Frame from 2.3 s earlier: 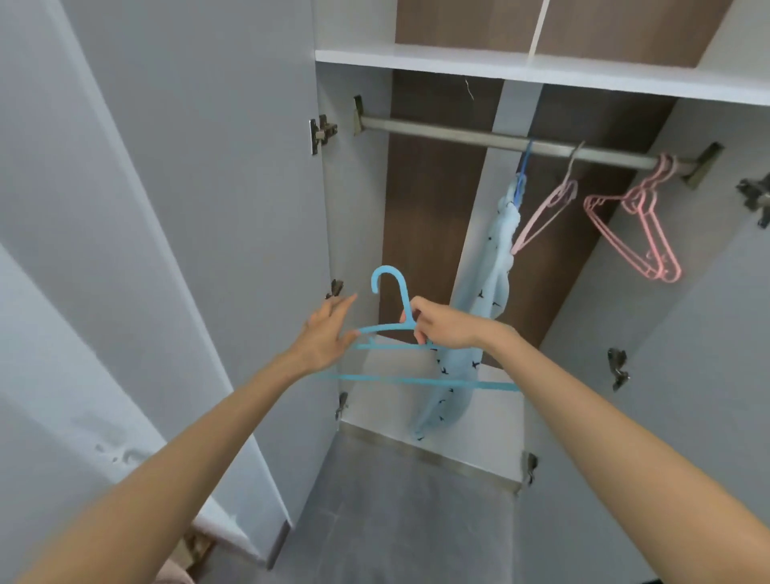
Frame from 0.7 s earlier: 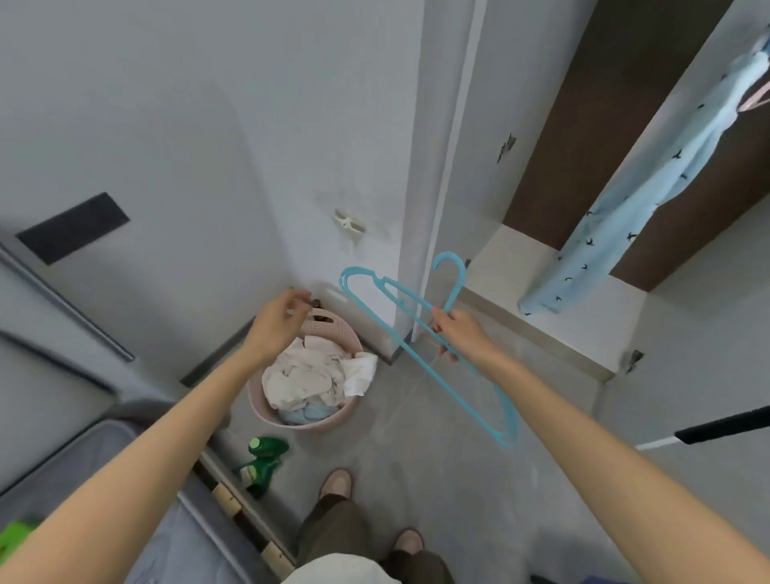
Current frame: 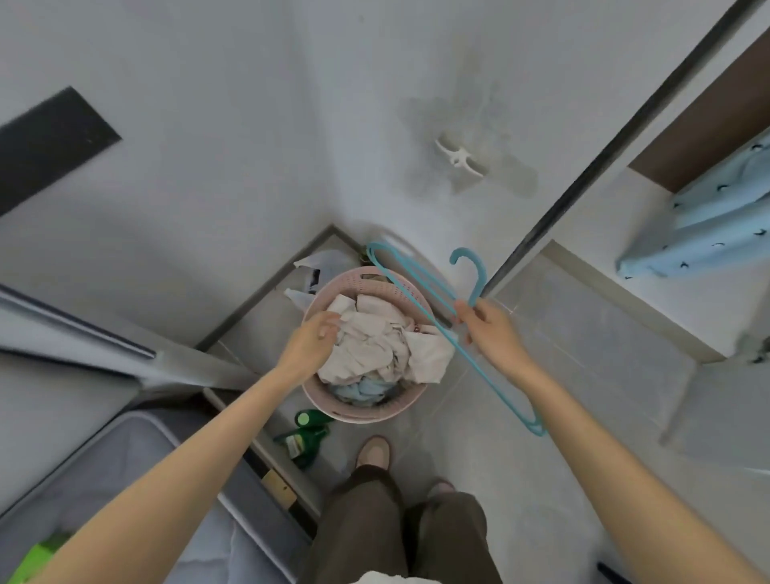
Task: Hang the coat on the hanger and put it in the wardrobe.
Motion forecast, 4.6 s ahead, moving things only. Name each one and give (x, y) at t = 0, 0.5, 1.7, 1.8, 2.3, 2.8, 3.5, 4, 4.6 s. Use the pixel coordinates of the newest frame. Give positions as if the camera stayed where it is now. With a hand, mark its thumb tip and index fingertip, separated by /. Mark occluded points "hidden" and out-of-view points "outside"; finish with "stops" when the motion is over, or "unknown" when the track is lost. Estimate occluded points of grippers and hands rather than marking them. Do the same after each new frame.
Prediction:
light blue plastic hanger: (452, 323) (422, 320) (459, 368) (468, 382) (509, 511) hidden hidden hidden hidden
white hooded coat with red stripes: (375, 347) (374, 341) (390, 362) (388, 367) (402, 470) outside hidden outside outside
left hand: (333, 327)/(341, 316) (357, 340)/(356, 328) (391, 319)/(405, 315) (396, 321)/(410, 316) (469, 453)/(513, 463) unknown
right hand: (458, 299)/(450, 314) (426, 309)/(424, 322) (460, 360)/(456, 361) (455, 377)/(465, 370) (434, 483)/(490, 438) unknown

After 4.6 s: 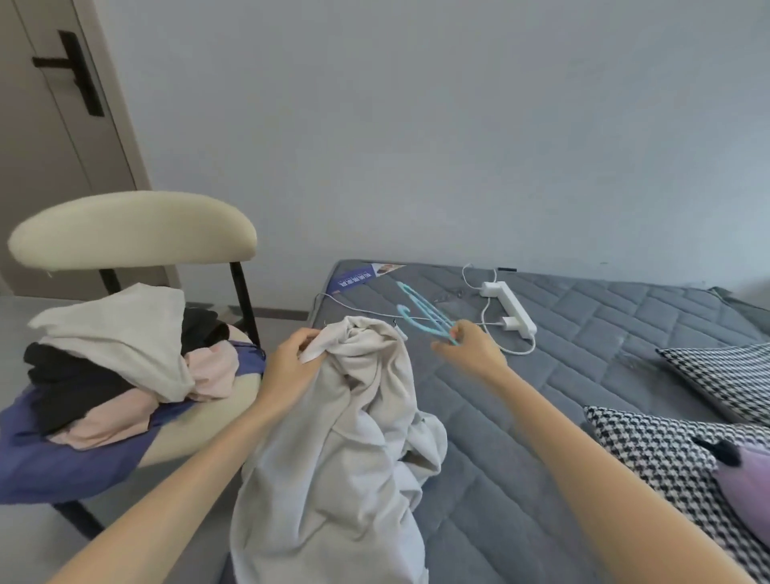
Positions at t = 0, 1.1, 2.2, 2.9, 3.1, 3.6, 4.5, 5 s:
light blue plastic hanger: (436, 320) (519, 374) stops
white hooded coat with red stripes: (343, 458) (365, 386) (381, 510) (362, 486) (364, 441) (383, 426) (395, 439) (395, 450)
left hand: (325, 348)/(329, 336) (299, 264)/(302, 264) (296, 472)/(316, 439) (265, 402)/(265, 400) (286, 328)/(276, 328) (334, 330)/(324, 300) (267, 452)/(272, 435) (326, 512)/(333, 470)
right hand: (433, 345)/(454, 344) (502, 263)/(495, 253) (441, 487)/(461, 478) (393, 425)/(399, 416) (437, 339)/(440, 328) (428, 318)/(435, 298) (359, 471)/(365, 498) (418, 534)/(420, 527)

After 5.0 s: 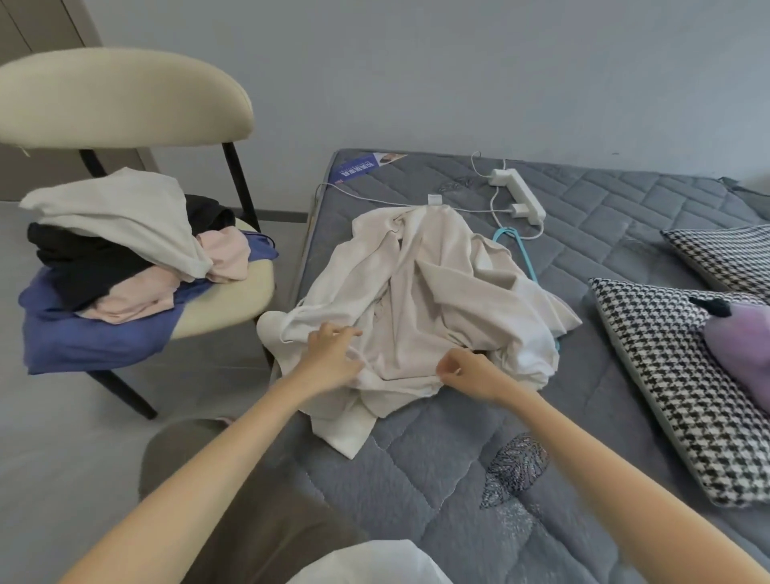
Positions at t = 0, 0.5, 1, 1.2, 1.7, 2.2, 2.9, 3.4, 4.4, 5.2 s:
white hooded coat with red stripes: (415, 313) (418, 314) (417, 299) (413, 314) (414, 356) (414, 356) (425, 367) (412, 363) stops
left hand: (360, 358)/(361, 328) (419, 374)/(416, 371) (387, 305)/(380, 324) (385, 335)/(360, 350) (392, 406)/(392, 407) (436, 384)/(440, 381) (429, 380)/(436, 370) (443, 386)/(450, 371) (441, 369)/(445, 354) (452, 393)/(451, 375)
right hand: (440, 376)/(441, 372) (469, 389)/(456, 352) (467, 342)/(458, 320) (460, 367)/(463, 361) (474, 439)/(464, 421) (519, 398)/(544, 406) (518, 521)/(502, 514) (581, 395)/(617, 431) (480, 468)/(502, 427) (520, 445)/(508, 437)

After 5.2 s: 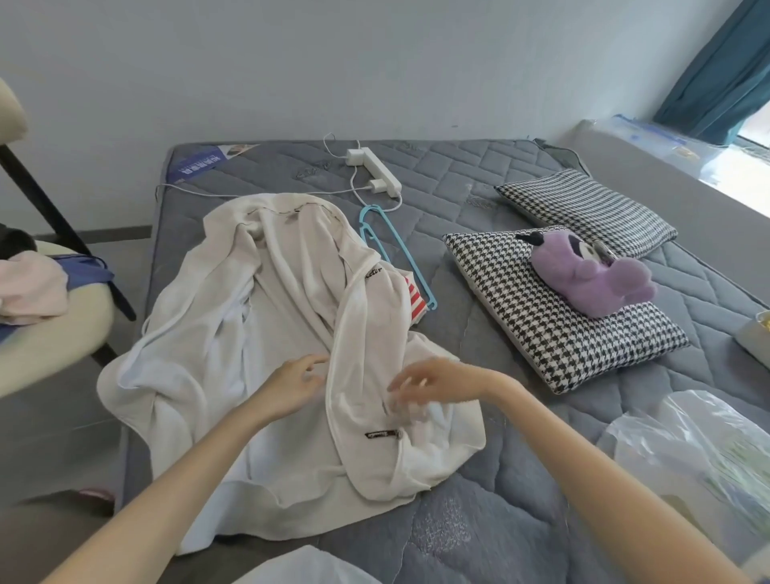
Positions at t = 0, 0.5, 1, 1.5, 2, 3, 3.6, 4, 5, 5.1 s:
light blue plastic hanger: (401, 253) (396, 244) (395, 233) (325, 190) (306, 309) (337, 246) (342, 271) (334, 269) (287, 275) (280, 275)
white hooded coat with red stripes: (295, 355) (295, 355) (295, 355) (295, 355) (295, 355) (295, 355) (296, 351) (292, 346) (282, 334) (281, 333)
left hand: (328, 370)/(329, 353) (343, 351)/(355, 326) (341, 363)/(353, 332) (320, 322)/(318, 301) (237, 323)/(221, 320) (222, 311)/(177, 291) (150, 284)/(141, 296) (124, 274)/(116, 276) (292, 310)/(300, 301) (284, 318)/(292, 306)
right hand: (397, 397)/(388, 394) (432, 300)/(430, 289) (427, 269)/(419, 279) (415, 233)/(410, 235) (352, 337)/(358, 330) (382, 236)/(375, 244) (384, 260)/(381, 269) (375, 260)/(367, 269) (294, 276)/(299, 280) (290, 268)/(283, 275)

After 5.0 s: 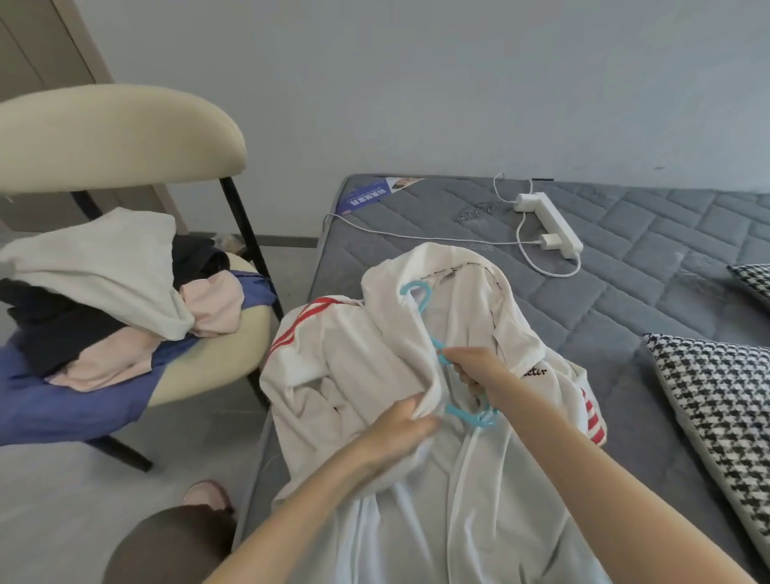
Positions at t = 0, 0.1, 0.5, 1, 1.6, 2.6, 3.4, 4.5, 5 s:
light blue plastic hanger: (438, 356) (429, 351) (405, 338) (436, 311) stops
white hooded coat with red stripes: (415, 415) (414, 413) (415, 413) (423, 423) (422, 426) (423, 404) (449, 408) (435, 406) (440, 406)
left hand: (442, 422)/(450, 402) (431, 427)/(439, 402) (377, 431)/(377, 431) (415, 411)/(434, 383) (421, 401)/(422, 397) (416, 353)/(425, 371) (443, 359)/(445, 305) (453, 367)/(461, 314) (437, 371)/(418, 329)
right hand: (444, 356)/(451, 366) (441, 345)/(432, 352) (425, 331)/(419, 344) (483, 424)/(506, 395) (536, 396)/(548, 407) (542, 346)/(531, 324) (657, 290)/(659, 307) (541, 304)/(540, 309) (498, 318)/(504, 297)

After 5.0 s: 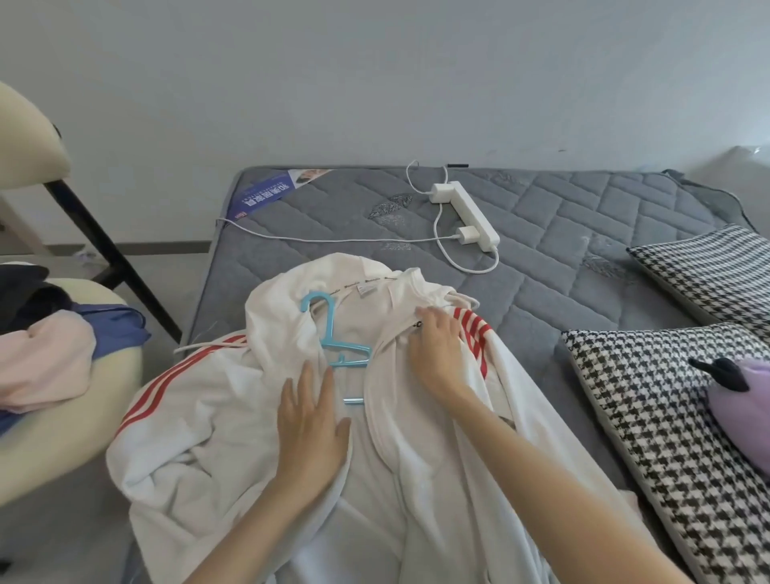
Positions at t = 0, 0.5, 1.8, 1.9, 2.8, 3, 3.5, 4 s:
light blue plastic hanger: (339, 360) (335, 363) (299, 363) (307, 354) (335, 333) stops
white hooded coat with red stripes: (367, 434) (368, 434) (336, 435) (336, 436) (342, 474) (340, 510) (349, 546) outside
left hand: (350, 411)/(324, 363) (323, 380)/(315, 397) (260, 385)/(237, 377) (283, 405)/(258, 392) (298, 455)/(302, 451) (257, 534)/(262, 498) outside (128, 545)/(146, 542)
right hand: (417, 336)/(421, 310) (363, 353)/(387, 336) (338, 436)/(329, 421) (340, 399)/(333, 394) (344, 432)/(339, 418) (339, 505)/(333, 498) outside/(376, 575) (356, 532)/(370, 516)

